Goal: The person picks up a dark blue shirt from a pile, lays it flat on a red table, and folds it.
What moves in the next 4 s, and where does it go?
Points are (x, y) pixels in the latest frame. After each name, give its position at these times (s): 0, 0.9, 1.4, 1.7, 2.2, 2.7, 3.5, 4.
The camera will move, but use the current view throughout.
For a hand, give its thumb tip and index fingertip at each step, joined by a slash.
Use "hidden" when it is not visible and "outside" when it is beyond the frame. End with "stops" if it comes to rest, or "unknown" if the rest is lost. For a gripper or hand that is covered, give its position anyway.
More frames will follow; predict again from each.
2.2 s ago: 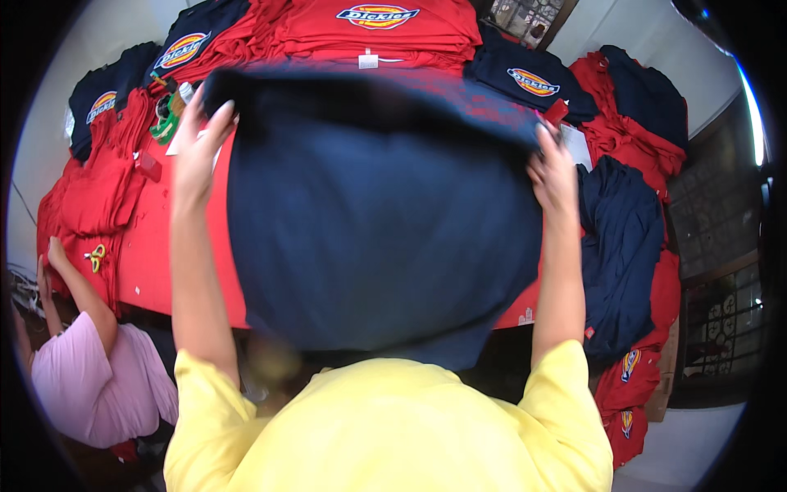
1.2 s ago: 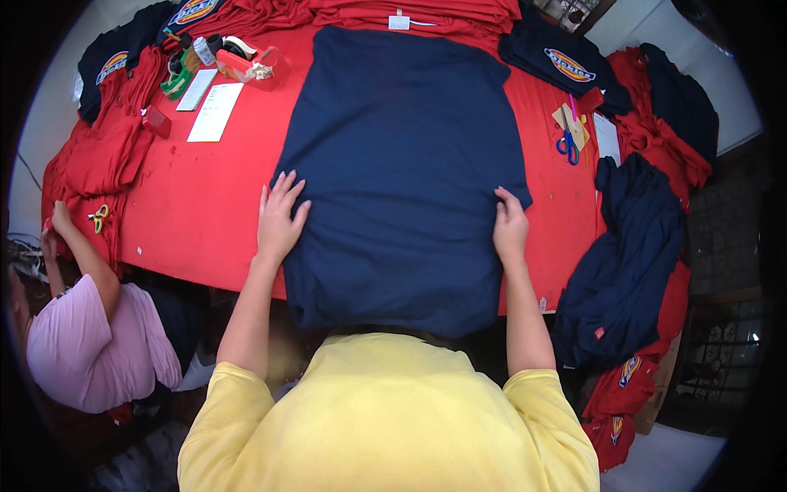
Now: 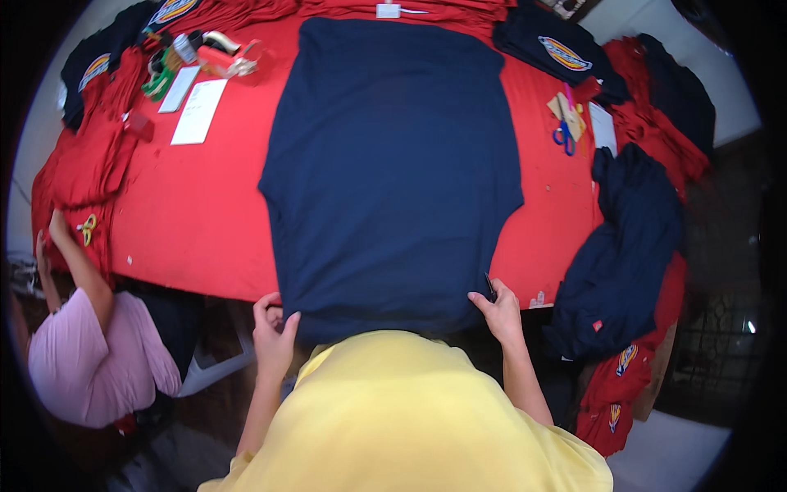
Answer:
navy Dickies sleeveless shirt: (391, 178) (395, 121) (398, 119) (397, 54) (409, 161) stops
black thread snips: (489, 288) (554, 197) (570, 206) (570, 206) (552, 202) (541, 200) (552, 203) (400, 207)
left hand: (296, 317)/(281, 299) (284, 195)/(260, 177) (268, 186)/(262, 183) (205, 36)/(198, 28) (115, 95)/(123, 93) (280, 193)/(260, 174) (369, 244)/(370, 226) (359, 216)/(362, 209)
right hand: (473, 296)/(485, 287) (540, 197)/(550, 189) (519, 175)/(529, 175) (591, 44)/(589, 35) (666, 131)/(653, 118) (549, 194)/(545, 180) (547, 197)/(549, 192) (370, 216)/(385, 210)

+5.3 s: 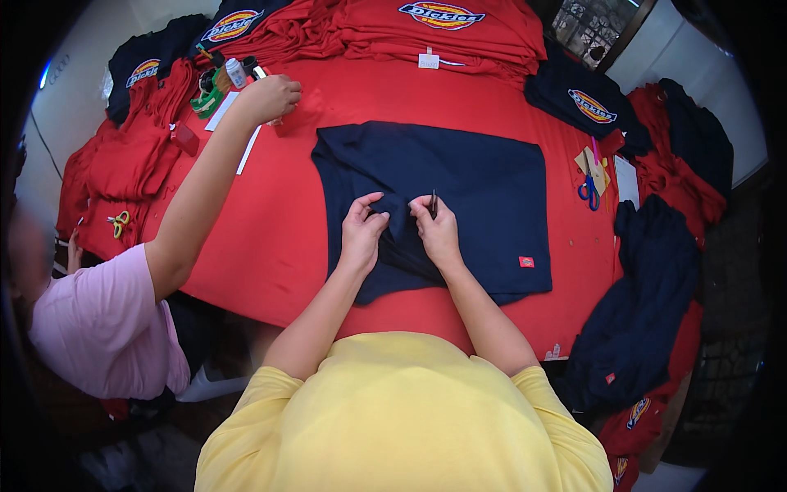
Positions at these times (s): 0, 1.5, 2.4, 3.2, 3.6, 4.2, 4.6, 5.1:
black thread snips: (433, 205) (426, 227) (432, 229) (422, 224) (421, 224) (425, 219) (451, 212) (565, 170)
left hand: (387, 214)/(379, 194) (400, 222)/(392, 198) (397, 218)/(390, 194) (399, 218)/(390, 195) (402, 222)/(392, 198) (401, 221)/(393, 198) (395, 228)/(387, 210) (316, 162)/(308, 169)
right hand: (415, 201)/(413, 206) (413, 216)/(416, 214) (420, 233)/(430, 216) (415, 230)/(421, 215) (416, 229)/(420, 214) (421, 225)/(425, 213) (448, 219)/(450, 205) (557, 166)/(559, 170)

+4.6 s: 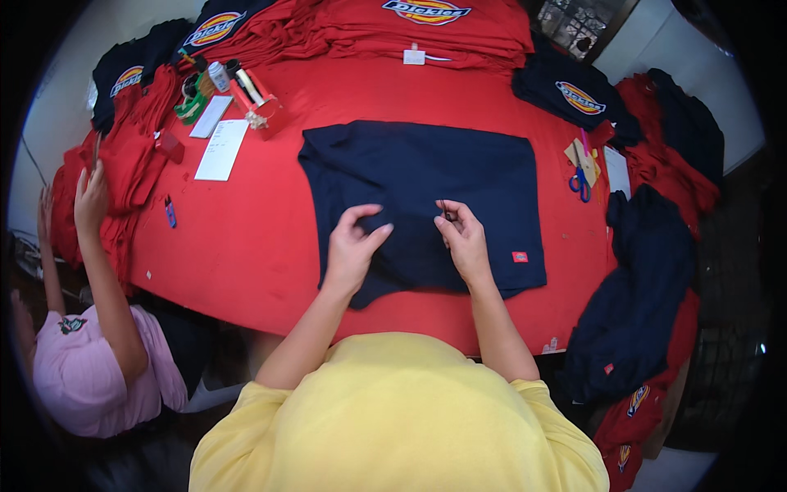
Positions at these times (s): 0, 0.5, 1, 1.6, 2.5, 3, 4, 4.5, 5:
navy Dickies sleeveless shirt: (421, 204) (424, 212) (481, 181) (624, 57) (574, 90) stops
navy Dickies sleeveless shirt: (633, 293) (633, 293) (633, 293) (633, 293) (641, 281) (654, 299) (354, 283) (282, 386) (335, 351)
black thread snips: (444, 210) (556, 165) (650, 146) (738, 134) (688, 256) (656, 244) (531, 210) stops
left hand: (387, 229)/(378, 211) (305, 164)/(296, 171) (183, 110)/(182, 111) outside (436, 208)/(436, 178) (471, 267)/(474, 255) (421, 288)/(414, 275) (180, 444)/(174, 435) (286, 372)/(275, 351)
right hand: (440, 217)/(442, 203) (549, 160)/(551, 163) (674, 223)/(674, 220) (732, 122)/(730, 120) (682, 256)/(687, 264) (650, 263)/(649, 269) (393, 209)/(397, 195) (377, 335)/(376, 322) (382, 371)/(367, 371)

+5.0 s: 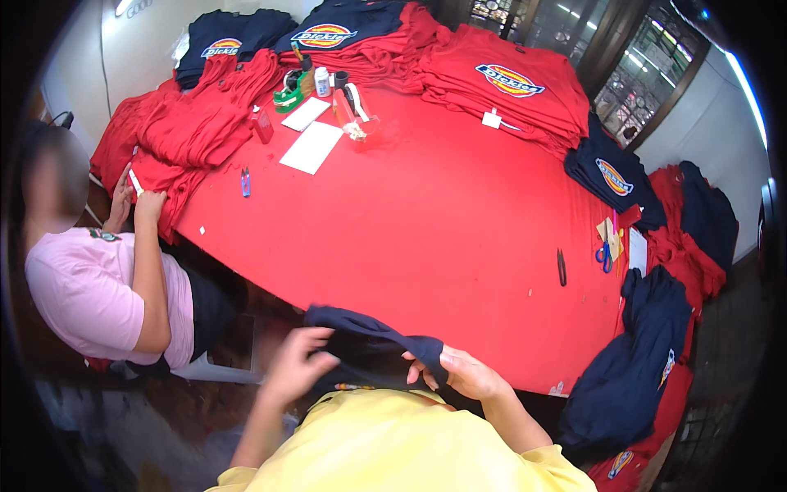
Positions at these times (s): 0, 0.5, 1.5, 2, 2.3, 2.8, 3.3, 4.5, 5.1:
navy Dickies sleeveless shirt: (371, 351) (443, 369) (436, 359) (455, 365) (472, 300) (459, 298) stops
left hand: (328, 355)/(321, 334) (342, 328)/(345, 318) (279, 313)/(313, 295) (325, 295)/(318, 263) (423, 184)/(423, 151) (427, 184)/(420, 172) (441, 172)/(432, 181) (412, 192)/(402, 196) (424, 160)/(444, 177)
right hand: (431, 363)/(413, 365) (543, 388)/(544, 375) (580, 380)/(573, 365) (601, 393)/(589, 382) (598, 243)/(577, 223) (550, 224)/(555, 221) (535, 212)/(541, 218) (551, 244)/(556, 251) (561, 216)/(539, 218)

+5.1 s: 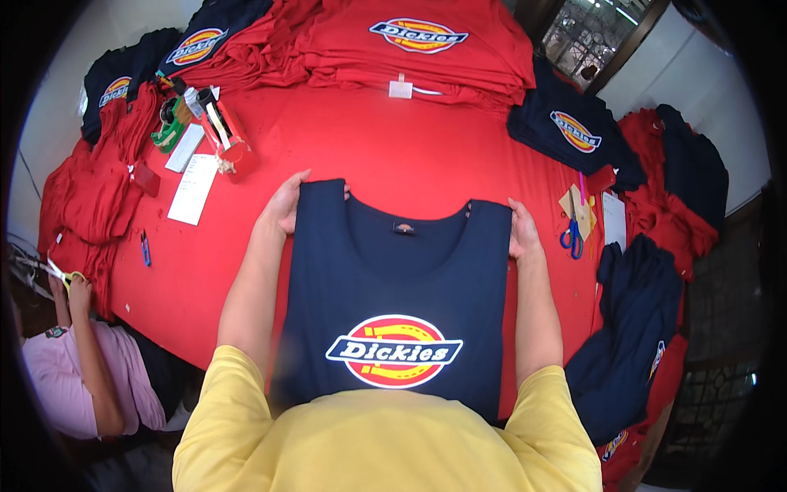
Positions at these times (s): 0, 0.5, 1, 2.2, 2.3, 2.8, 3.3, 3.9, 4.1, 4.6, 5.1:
navy Dickies sleeveless shirt: (396, 320) (394, 331) (393, 338) (400, 333) (403, 339) (407, 350) (411, 349) (392, 354) (382, 382) (402, 247) (386, 239)
left hand: (312, 170)/(343, 184) (407, 322)/(410, 303) (424, 378)/(421, 322) (303, 370)/(301, 357) (318, 372)/(314, 359) (343, 375)/(341, 362) (378, 396)/(378, 373) (369, 392)/(362, 376) (241, 372)/(229, 351) (319, 231)/(304, 180) (285, 335)/(281, 319)
right hand: (510, 198)/(481, 205) (413, 336)/(411, 312) (392, 359)/(395, 332) (349, 365)/(338, 351) (322, 373)/(318, 357) (423, 363)/(418, 352) (481, 379)/(483, 370) (414, 387)/(421, 377) (553, 384)/(551, 377) (539, 237)/(545, 224) (478, 322)/(483, 305)

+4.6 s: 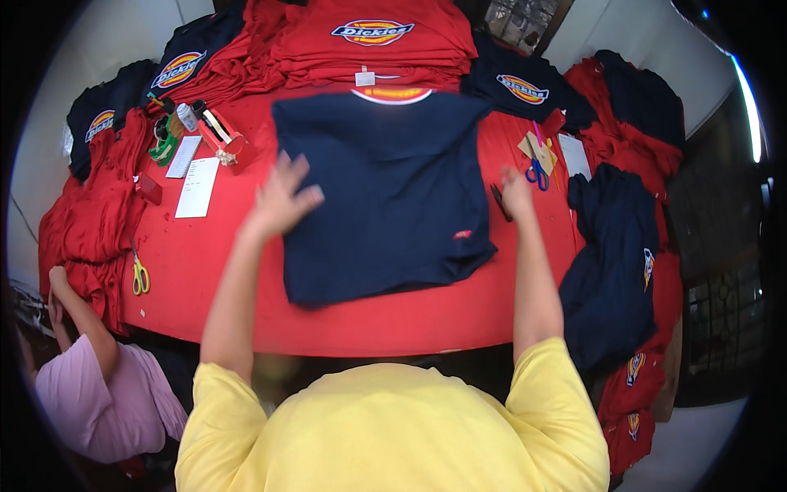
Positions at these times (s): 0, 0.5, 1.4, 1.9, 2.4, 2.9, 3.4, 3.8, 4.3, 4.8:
navy Dickies sleeveless shirt: (384, 197) (369, 195) (375, 215) (379, 219) (379, 239) (380, 244) (389, 245) stops
left hand: (312, 195)/(292, 159) (295, 300)/(289, 285) (254, 306)/(251, 298) (255, 305)/(254, 287) (247, 338)/(253, 319) (251, 333)/(255, 318) (358, 326)/(366, 306) (382, 335)/(392, 317) (434, 352)/(447, 336) (435, 352)/(447, 336)
right hand: (501, 175)/(504, 164) (466, 257)/(466, 242) (511, 287)/(514, 273) (507, 281)/(509, 280) (506, 311)/(513, 300) (497, 320)/(505, 296) (404, 360)/(408, 330) (495, 338)/(507, 322) (467, 320)/(488, 311) (470, 321)/(489, 313)

